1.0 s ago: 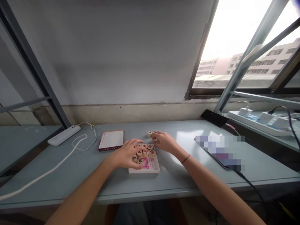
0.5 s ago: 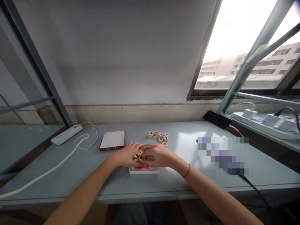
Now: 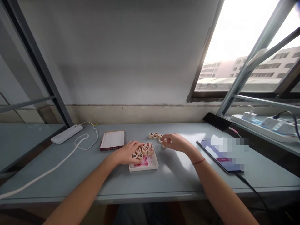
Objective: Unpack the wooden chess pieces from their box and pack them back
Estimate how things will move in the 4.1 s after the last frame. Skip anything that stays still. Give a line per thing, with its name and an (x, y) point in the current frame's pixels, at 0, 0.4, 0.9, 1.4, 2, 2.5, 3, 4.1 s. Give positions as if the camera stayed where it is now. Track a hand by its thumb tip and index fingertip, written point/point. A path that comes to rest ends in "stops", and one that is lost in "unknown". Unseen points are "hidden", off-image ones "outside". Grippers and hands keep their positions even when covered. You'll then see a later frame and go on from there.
white chess box tray: (144, 158) (143, 157) (143, 158) (143, 158) (143, 157) (142, 147) stops
round wooden chess piece: (151, 135) (150, 136) (149, 152) (147, 155) stops
left hand: (141, 162)/(145, 145) (141, 163)/(145, 145) (143, 164)/(144, 141) (144, 165)/(146, 148) (144, 162)/(147, 144) (146, 148)/(146, 136) (148, 148)/(148, 144) (151, 159)/(153, 161)
right hand: (164, 141)/(162, 141) (150, 137)/(147, 136) (147, 157)/(146, 152) (148, 159)/(146, 155) (153, 140)/(152, 137) (151, 137)/(150, 135) (151, 139)/(149, 136) (153, 145)/(149, 143)

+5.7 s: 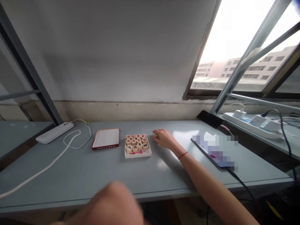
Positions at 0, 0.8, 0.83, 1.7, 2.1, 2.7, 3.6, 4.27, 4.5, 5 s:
round wooden chess piece: (155, 136) (144, 132) (143, 132) (135, 147) (133, 147) (134, 148) hidden hidden hidden hidden
round wooden chess piece: hidden hidden hidden hidden hidden (160, 138) (155, 142) (143, 142) (140, 144) hidden
right hand: (154, 137)/(153, 133) (143, 133)/(142, 132) (141, 132)/(141, 131) (137, 138)/(137, 139) (136, 146)/(131, 144) (138, 143)/(136, 145) (155, 146)/(153, 144) (145, 147)/(143, 145) (140, 151)/(139, 148) (140, 148)/(139, 146)

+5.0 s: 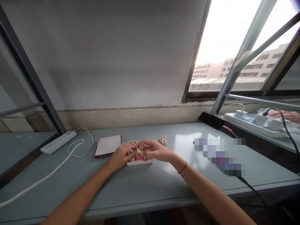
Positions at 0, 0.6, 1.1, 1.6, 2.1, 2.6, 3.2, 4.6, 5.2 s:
round wooden chess piece: (164, 142) (164, 142) (164, 142) (164, 142) (164, 142) (164, 142) (164, 142) (147, 143) (147, 145)
left hand: (138, 152)/(138, 152) (137, 159)/(137, 158) (143, 167)/(147, 159) (140, 157)/(143, 157) (141, 155)/(140, 156) (136, 162)/(138, 149) (137, 162)/(142, 146) (140, 145)/(141, 141) (145, 156)/(142, 156)
right hand: (142, 154)/(141, 152) (148, 146)/(146, 145) (146, 148)/(144, 147) (145, 148)/(144, 148) (143, 151)/(142, 150) (135, 166)/(135, 164) (156, 139)/(157, 131) (147, 143)/(146, 144) (150, 146)/(145, 144)

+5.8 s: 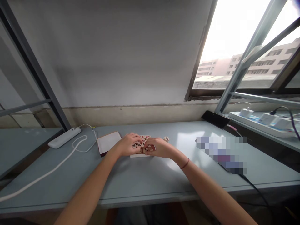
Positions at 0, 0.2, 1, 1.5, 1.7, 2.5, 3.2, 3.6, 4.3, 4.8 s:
red and yellow chess box lid: (109, 143) (109, 143) (109, 143) (109, 143) (109, 143) (109, 143) (109, 142) (134, 118) (141, 138) (142, 140)
round wooden chess piece: (166, 139) (166, 139) (164, 135) (150, 139) (149, 148) (150, 148) (151, 149) (151, 149) hidden hidden
left hand: (140, 148)/(143, 145) (141, 151)/(147, 145) (150, 152)/(151, 143) (149, 143)/(149, 136) (151, 151)/(152, 150) (148, 157)/(144, 146) (123, 139)/(123, 136) (124, 123)/(126, 120) (129, 134)/(132, 136) (132, 138)/(134, 136)
right hand: (147, 153)/(145, 151) (147, 148)/(147, 148) (160, 138)/(158, 137) (151, 134)/(150, 134) (155, 130)/(155, 131) (153, 152)/(151, 148) (151, 144)/(151, 146) (151, 136)/(151, 126) (152, 135)/(148, 135) (151, 139)/(150, 138)

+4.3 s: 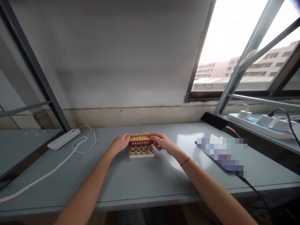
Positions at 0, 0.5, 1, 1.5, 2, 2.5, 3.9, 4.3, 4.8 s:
red and yellow chess box lid: (141, 139) (142, 141) (141, 145) (141, 147) (143, 144) stops
left hand: (129, 136)/(132, 137) (132, 139)/(134, 138) (132, 143)/(134, 143) (134, 148)/(134, 140) (135, 141)/(134, 136) (128, 137)/(127, 139) stops
right hand: (152, 136)/(148, 136) (151, 141)/(149, 139) (149, 146)/(150, 144) (150, 150)/(147, 143) (152, 141)/(150, 137) (155, 134)/(156, 136) stops

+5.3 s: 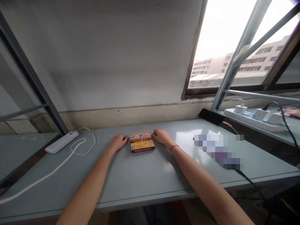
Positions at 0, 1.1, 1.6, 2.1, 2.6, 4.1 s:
red and yellow chess box lid: (142, 142) (137, 138) (135, 131) (120, 141) (117, 142) (112, 147)
left hand: (127, 138)/(126, 142) (135, 129)/(136, 132) (139, 136)/(140, 128) (119, 129)/(117, 133) (128, 139)/(130, 142) (131, 137)/(130, 137)
right hand: (154, 134)/(155, 136) (144, 127)/(143, 128) (145, 128)/(142, 127) (153, 137)/(154, 141) (148, 139)/(150, 141) (147, 140)/(148, 145)

